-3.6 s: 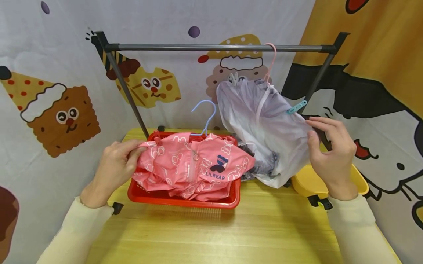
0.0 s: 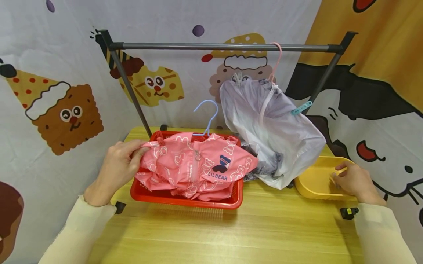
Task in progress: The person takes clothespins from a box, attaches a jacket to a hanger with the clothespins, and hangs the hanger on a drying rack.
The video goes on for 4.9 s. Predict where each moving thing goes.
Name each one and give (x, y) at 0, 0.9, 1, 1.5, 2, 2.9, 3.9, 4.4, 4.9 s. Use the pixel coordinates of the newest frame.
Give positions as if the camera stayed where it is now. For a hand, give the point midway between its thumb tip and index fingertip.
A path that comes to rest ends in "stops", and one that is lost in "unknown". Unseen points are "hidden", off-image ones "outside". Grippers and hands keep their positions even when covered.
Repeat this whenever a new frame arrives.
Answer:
gray clothespin: (338, 176) (337, 167) (336, 166) (333, 160) (332, 153) (340, 140) (322, 140) (294, 145) (270, 147)
right hand: (340, 175) (338, 164) (338, 163) (334, 159) (336, 153) (348, 142) (331, 141) (303, 146) (279, 150)

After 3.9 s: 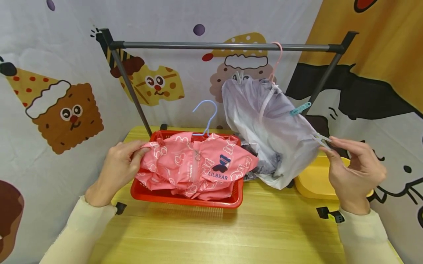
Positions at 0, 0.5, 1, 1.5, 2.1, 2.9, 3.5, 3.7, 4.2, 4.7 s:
gray clothespin: (323, 140) (294, 145) (270, 147) (255, 148) (247, 148) (241, 150) stops
right hand: (331, 141) (303, 146) (279, 150) (264, 149) (253, 149) (245, 151) (245, 148) (245, 146) (245, 145) (248, 146)

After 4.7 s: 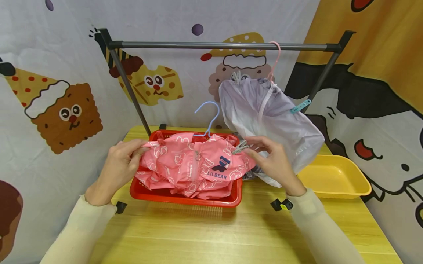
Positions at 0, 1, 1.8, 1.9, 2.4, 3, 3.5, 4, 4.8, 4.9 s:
pink patterned jacket: (196, 165) (196, 165) (195, 164) (194, 164) (194, 161) (195, 156) (197, 151) (197, 150) (201, 145) (201, 144)
blue hanger: (209, 130) (209, 130) (206, 128) (205, 126) (203, 121) (209, 110) (215, 100) (216, 98) (220, 92) (220, 91)
gray clothespin: (240, 147) (240, 147) (241, 144) (241, 143) (241, 137) (246, 132) (250, 126) (250, 124) (256, 120) (257, 119)
left hand: (150, 148) (150, 148) (149, 148) (149, 148) (145, 144) (138, 138) (142, 155) (146, 164) stops
right hand: (247, 146) (244, 154) (239, 153) (239, 152) (242, 147) (246, 140) (248, 136) (250, 135) (256, 131) (257, 130)

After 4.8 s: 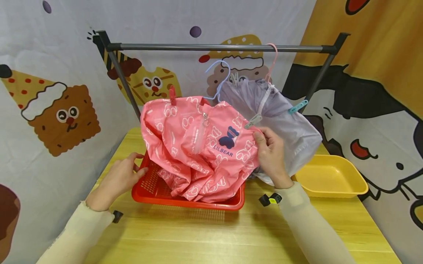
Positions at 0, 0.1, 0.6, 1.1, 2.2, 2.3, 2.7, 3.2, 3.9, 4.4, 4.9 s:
pink patterned jacket: (200, 146) (200, 145) (203, 145) (206, 142) (210, 136) (211, 135) (211, 133) stops
blue hanger: (218, 93) (219, 92) (224, 89) (230, 86) (239, 79) (241, 79) (244, 75) (250, 71) stops
gray clothespin: (254, 121) (255, 120) (260, 118) (265, 115) (273, 112) (274, 112) (278, 109) (281, 108) stops
red plastic basket: (188, 175) (188, 174) (185, 173) (184, 171) (172, 165) (171, 165) (164, 164) (159, 163) (150, 163) (152, 164) (146, 164)
left hand: (144, 165) (144, 165) (141, 163) (138, 158) (126, 157) (123, 157) (117, 157) (110, 157) (100, 160) (103, 162) (97, 159)
right hand: (254, 131) (255, 130) (260, 128) (266, 125) (272, 122) (273, 121) (276, 119) (279, 118) stops

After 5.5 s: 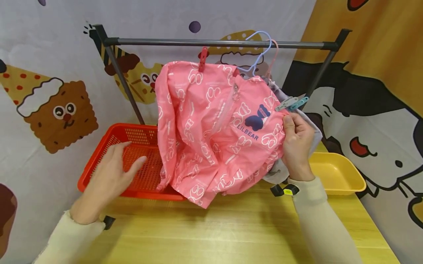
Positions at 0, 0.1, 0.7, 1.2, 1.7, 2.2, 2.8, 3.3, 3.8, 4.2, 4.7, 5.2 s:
pink patterned jacket: (216, 128) (217, 128) (218, 128) (219, 129) (220, 130) (219, 129) (222, 127) (227, 121) (234, 113) (242, 112) (242, 119) (241, 125)
blue hanger: (254, 66) (254, 66) (253, 66) (253, 67) (252, 68) (251, 69) (254, 68) (265, 62) (275, 55) (282, 53) (273, 59) (269, 64)
gray clothespin: (287, 103) (287, 103) (287, 104) (285, 104) (284, 104) (284, 104) (286, 105) (293, 104) (304, 101) (310, 100) (304, 103) (300, 104)
left hand: (137, 152) (152, 155) (194, 170) (202, 172) (203, 170) (197, 168) (191, 164) (194, 148) (208, 133) (219, 129) (220, 138) (212, 159)
right hand: (284, 113) (284, 113) (284, 114) (284, 114) (283, 115) (282, 115) (284, 115) (289, 115) (299, 111) (304, 110) (301, 113) (298, 114)

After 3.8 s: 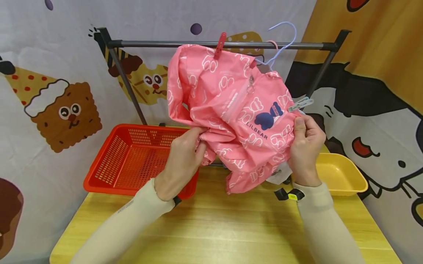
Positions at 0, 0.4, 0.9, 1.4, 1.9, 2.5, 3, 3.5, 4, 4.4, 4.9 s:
pink patterned jacket: (233, 116) (241, 114) (241, 121) (240, 127) stops
blue hanger: (273, 59) (280, 57) (272, 63) (268, 67) (268, 68) (267, 68) (266, 69) (266, 69) (266, 69) (262, 70) (258, 68)
gray clothespin: (301, 105) (307, 103) (302, 106) (298, 107) (298, 108) (298, 108) (297, 109) (296, 109) (296, 108) (295, 108) (292, 104)
left hand: (208, 135) (219, 131) (219, 139) (212, 159) (201, 145) (170, 120) (143, 107) (131, 96) (131, 93) (136, 95) (138, 96)

